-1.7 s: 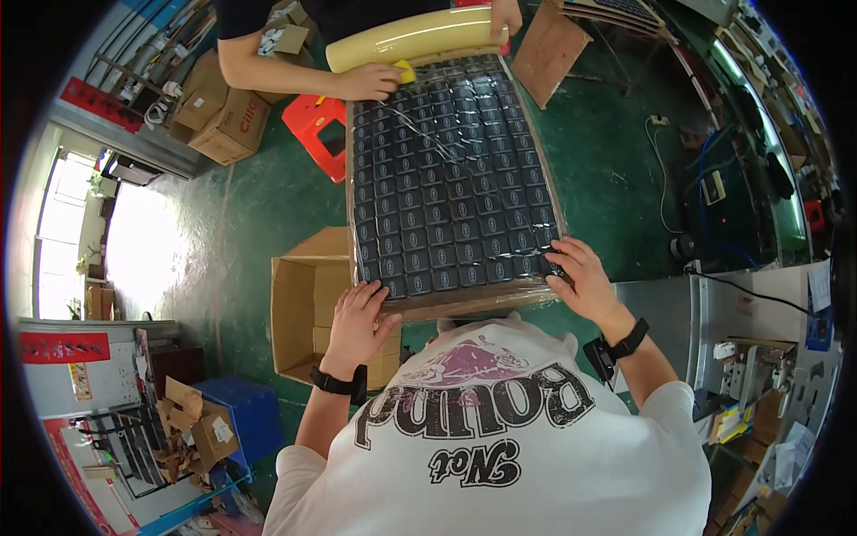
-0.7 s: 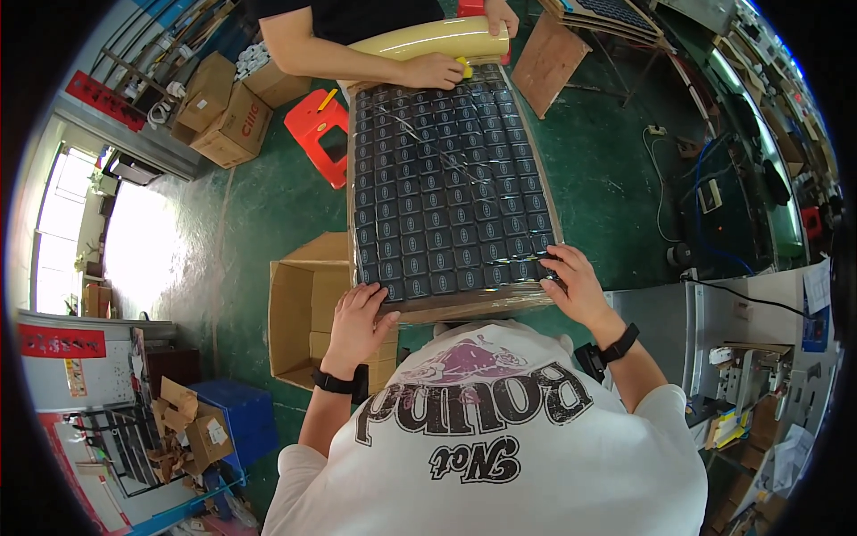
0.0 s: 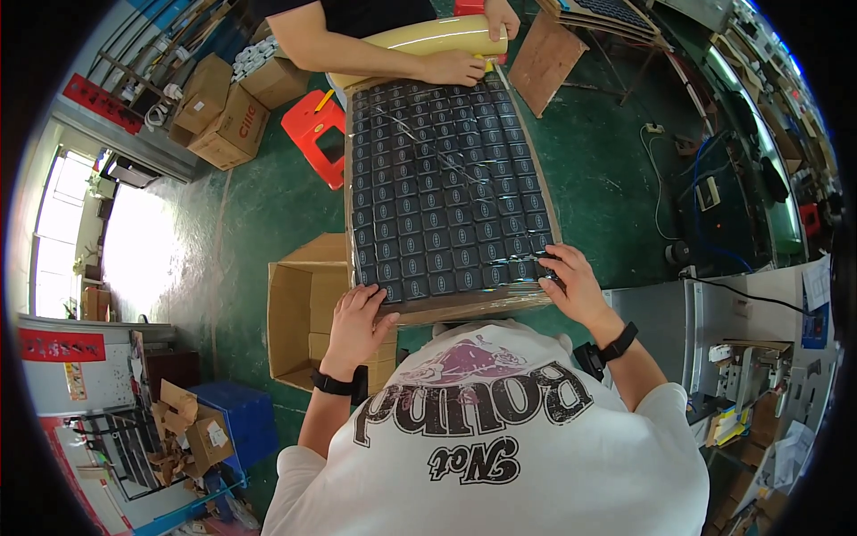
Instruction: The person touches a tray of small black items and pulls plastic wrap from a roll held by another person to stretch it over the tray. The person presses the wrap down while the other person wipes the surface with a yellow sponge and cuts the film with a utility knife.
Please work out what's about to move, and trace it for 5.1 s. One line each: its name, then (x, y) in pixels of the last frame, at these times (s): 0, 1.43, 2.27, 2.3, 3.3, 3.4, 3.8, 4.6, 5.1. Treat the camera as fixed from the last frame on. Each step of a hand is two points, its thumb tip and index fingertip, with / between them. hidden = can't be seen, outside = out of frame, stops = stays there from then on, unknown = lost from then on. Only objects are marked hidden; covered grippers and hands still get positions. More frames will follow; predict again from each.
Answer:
left hand: (392, 317)/(382, 291) (415, 249)/(420, 271) (404, 280)/(399, 302) (399, 279)/(395, 301) (420, 293)/(435, 250) (399, 296)/(414, 253) (357, 241)/(344, 199) (361, 292)/(361, 251) (439, 309)/(442, 271)
right hand: (543, 283)/(544, 262) (495, 246)/(496, 261) (521, 257)/(522, 274) (528, 255)/(529, 271) (509, 278)/(484, 248) (525, 272)/(502, 242) (564, 216)/(557, 183) (543, 252)/(532, 222) (503, 285)/(480, 256)

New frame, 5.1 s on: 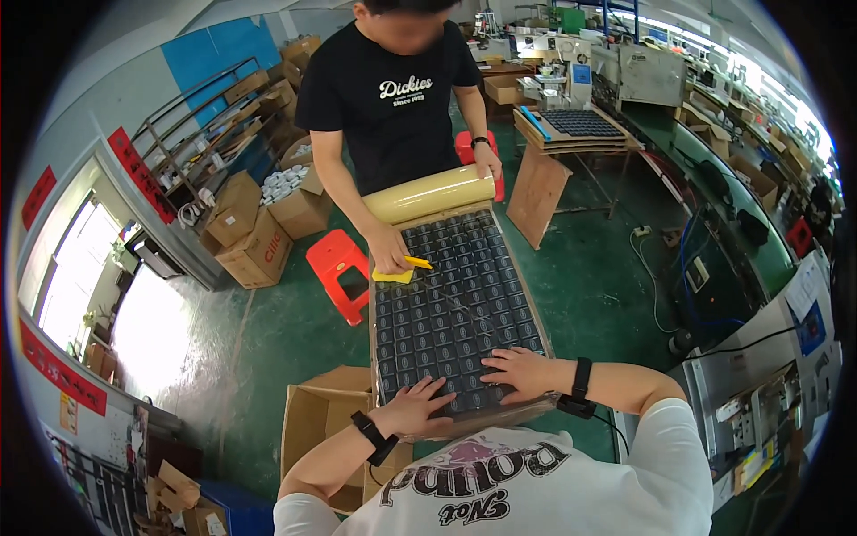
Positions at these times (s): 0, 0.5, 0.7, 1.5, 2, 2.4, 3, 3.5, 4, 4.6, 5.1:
left hand: (448, 424)/(449, 393) (393, 425)/(388, 399) (423, 401)/(414, 366) (411, 423)/(401, 388) (419, 423)/(409, 385) (414, 420)/(403, 383) unknown
right hand: (504, 401)/(482, 378) (555, 377)/(542, 349) (522, 368)/(512, 336) (539, 381)/(530, 348) (519, 392)/(505, 359) (514, 389)/(500, 356) (511, 391)/(498, 358) (523, 395)/(509, 363) (518, 393)/(505, 364) (531, 386)/(525, 354) (530, 394)/(519, 362)

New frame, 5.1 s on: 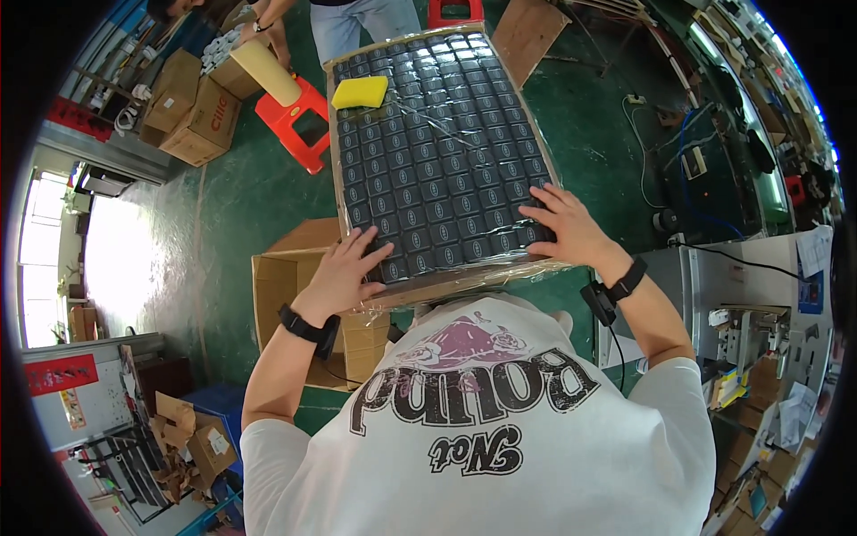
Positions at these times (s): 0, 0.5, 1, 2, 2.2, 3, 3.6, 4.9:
left hand: (378, 287)/(391, 248) (440, 297)/(435, 247) (412, 309)/(401, 263) (400, 313)/(381, 278) (419, 302)/(400, 263) (459, 295)/(453, 249) (394, 309)/(387, 272) (378, 314)/(379, 296)
right hand: (535, 250)/(524, 210) (482, 282)/(472, 238) (515, 273)/(512, 231) (551, 258)/(551, 229) (534, 264)/(529, 228) (487, 294)/(475, 250) (556, 274)/(550, 231) (560, 275)/(554, 250)

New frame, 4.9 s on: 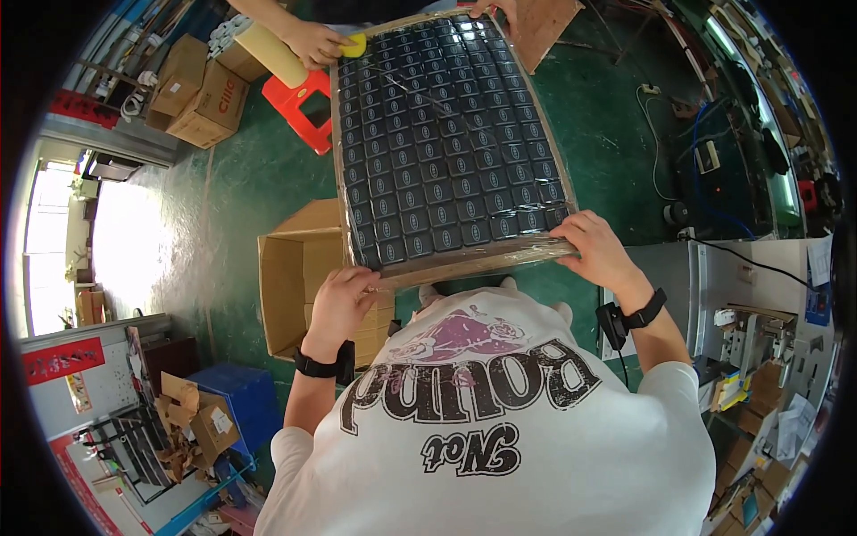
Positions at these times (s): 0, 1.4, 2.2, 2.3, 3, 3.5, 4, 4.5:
left hand: (374, 296)/(376, 277) (361, 280)/(362, 269) (365, 290)/(359, 275) (362, 289)/(357, 276) (353, 279)/(351, 272) (345, 270)/(344, 260) (337, 268)/(335, 255) (334, 261)/(331, 247)
right hand: (561, 263)/(555, 237) (582, 235)/(581, 223) (587, 252)/(585, 239) (588, 253)/(585, 239) (591, 254)/(588, 240) (594, 232)/(592, 219) (600, 225)/(600, 214) (605, 215)/(605, 202)

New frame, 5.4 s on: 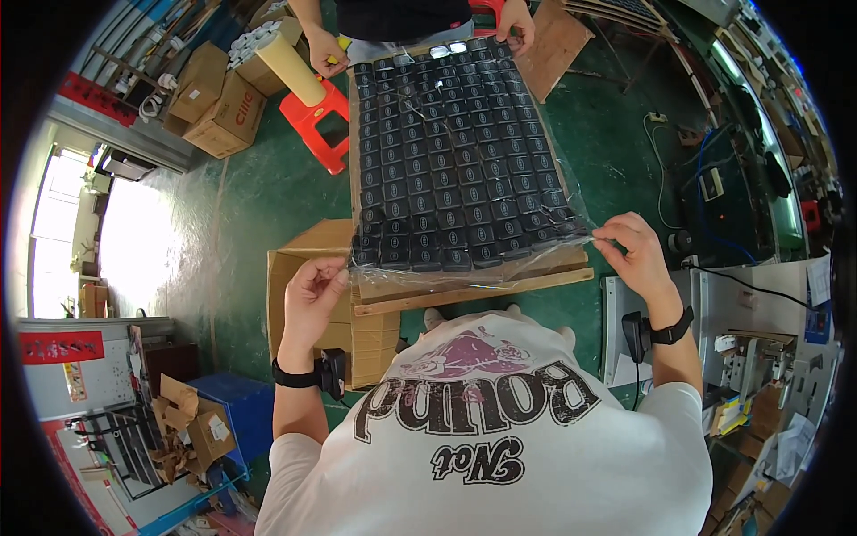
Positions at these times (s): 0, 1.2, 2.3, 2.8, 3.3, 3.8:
left hand: (343, 276)/(341, 262) (384, 265)/(377, 227) (414, 272)/(419, 215) (397, 293)/(403, 233) (395, 278)/(390, 228) (391, 287)/(387, 244)
right hand: (601, 244)/(600, 234) (575, 242)/(572, 218) unknown

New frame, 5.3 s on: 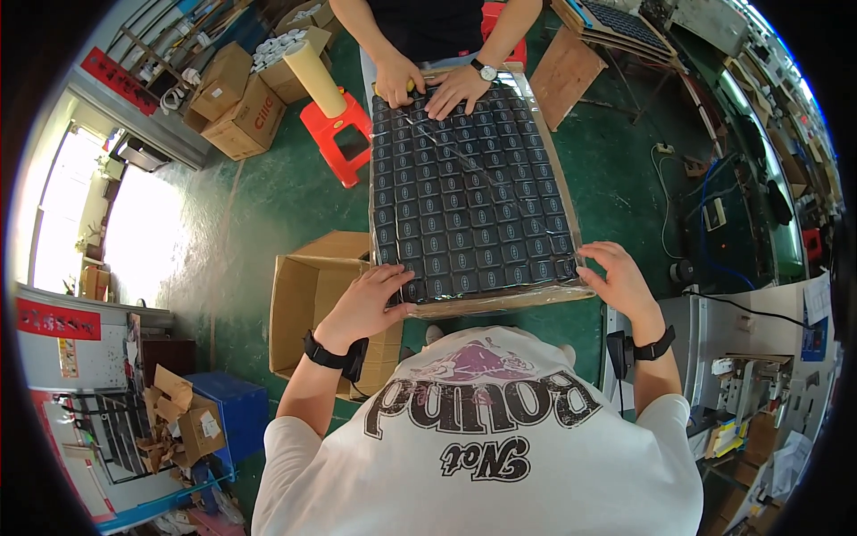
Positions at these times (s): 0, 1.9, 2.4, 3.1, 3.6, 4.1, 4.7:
right hand: (583, 274)/(582, 252) (543, 288)/(548, 261) (542, 290)/(548, 264) unknown

